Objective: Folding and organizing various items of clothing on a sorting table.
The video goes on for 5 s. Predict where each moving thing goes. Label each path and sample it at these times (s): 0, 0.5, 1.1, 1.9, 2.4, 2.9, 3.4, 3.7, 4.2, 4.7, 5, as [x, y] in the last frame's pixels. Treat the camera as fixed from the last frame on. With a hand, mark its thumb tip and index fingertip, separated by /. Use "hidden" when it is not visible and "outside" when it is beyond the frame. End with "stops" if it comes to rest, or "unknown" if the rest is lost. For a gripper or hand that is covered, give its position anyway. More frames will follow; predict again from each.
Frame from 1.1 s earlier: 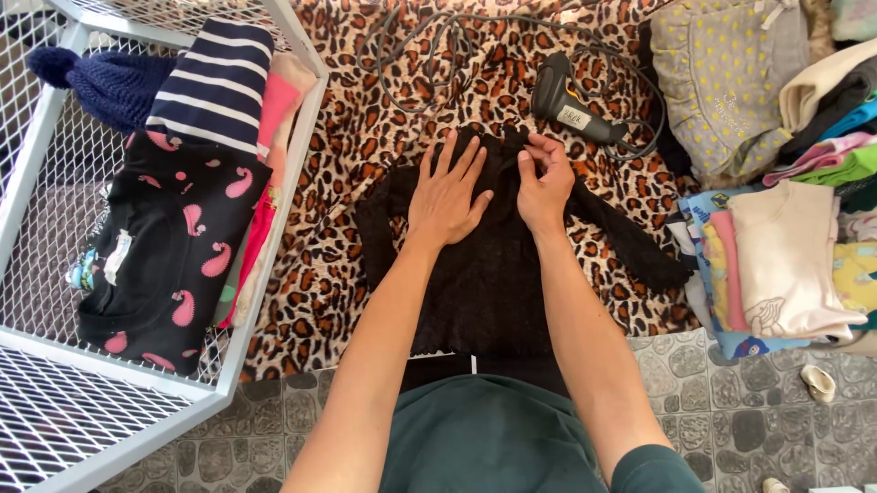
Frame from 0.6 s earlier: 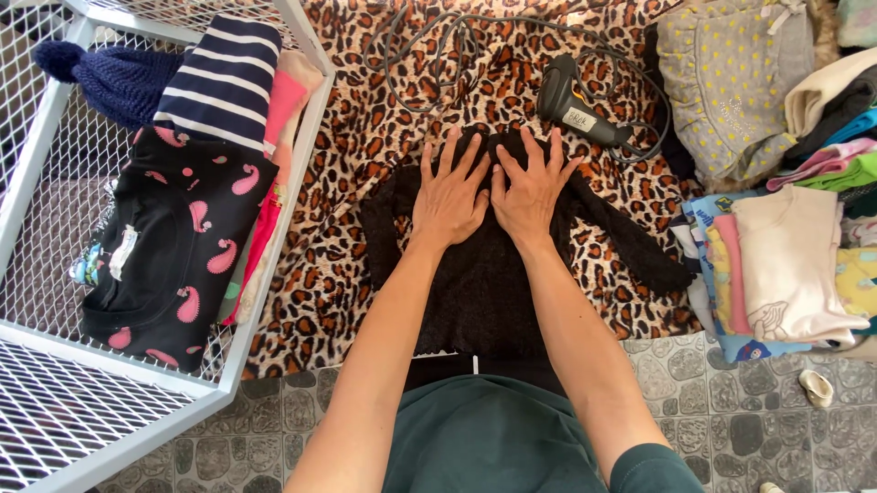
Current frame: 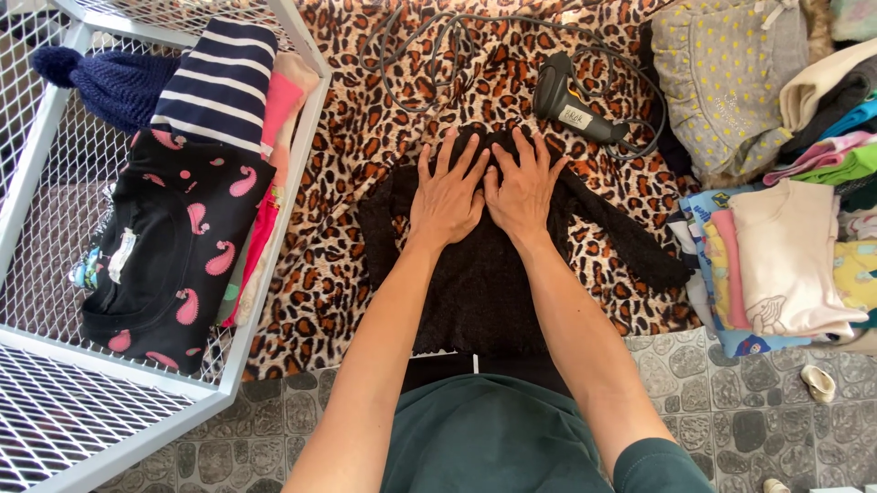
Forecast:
black long-sleeved top: [484, 253] [490, 254] [493, 271] [488, 273] [488, 275] [490, 276] [496, 269] [507, 253] [521, 287] [521, 287] [510, 281]
left hand: [477, 191]/[485, 151] [484, 185]/[472, 146] [475, 225]/[482, 193] [481, 208]/[487, 199] [487, 204]/[493, 192] [498, 213]/[496, 191] [468, 217]/[450, 149] [430, 211]/[411, 192] [434, 311]/[440, 270] [526, 236]/[540, 227] [521, 186]/[535, 177]
right hand: [492, 167]/[495, 147] [498, 171]/[518, 129] [510, 219]/[503, 184] [495, 227]/[490, 208] [503, 211]/[502, 216] [498, 210]/[502, 204] [517, 217]/[556, 155] [583, 215]/[594, 200] [554, 291]/[563, 260] [549, 297]/[572, 271] [537, 327]/[557, 310]

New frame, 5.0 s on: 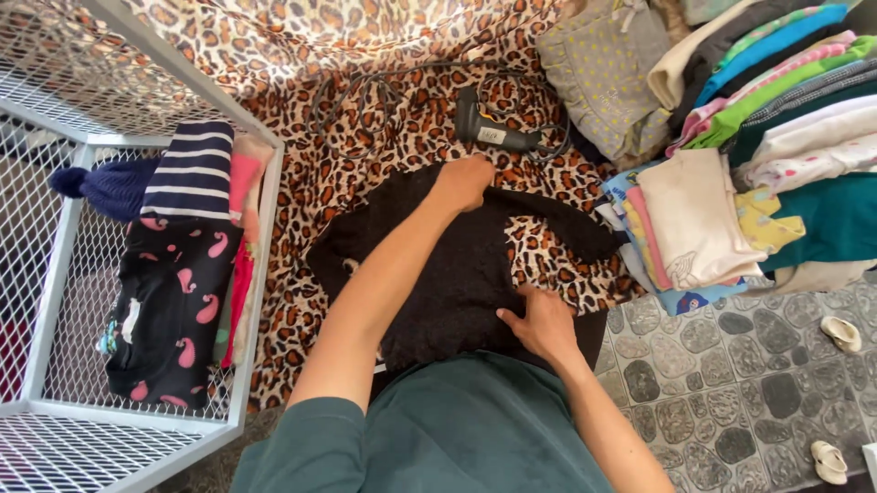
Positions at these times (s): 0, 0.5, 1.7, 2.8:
black long-sleeved top: [452, 266] [445, 113] [440, 227] [456, 226]
left hand: [468, 190]/[479, 180] [322, 119]/[322, 94] [374, 316]/[389, 312] [438, 229]/[425, 191]
right hand: [504, 312]/[521, 293] [587, 164]/[591, 149] [570, 270]/[557, 263] [490, 213]/[488, 191]

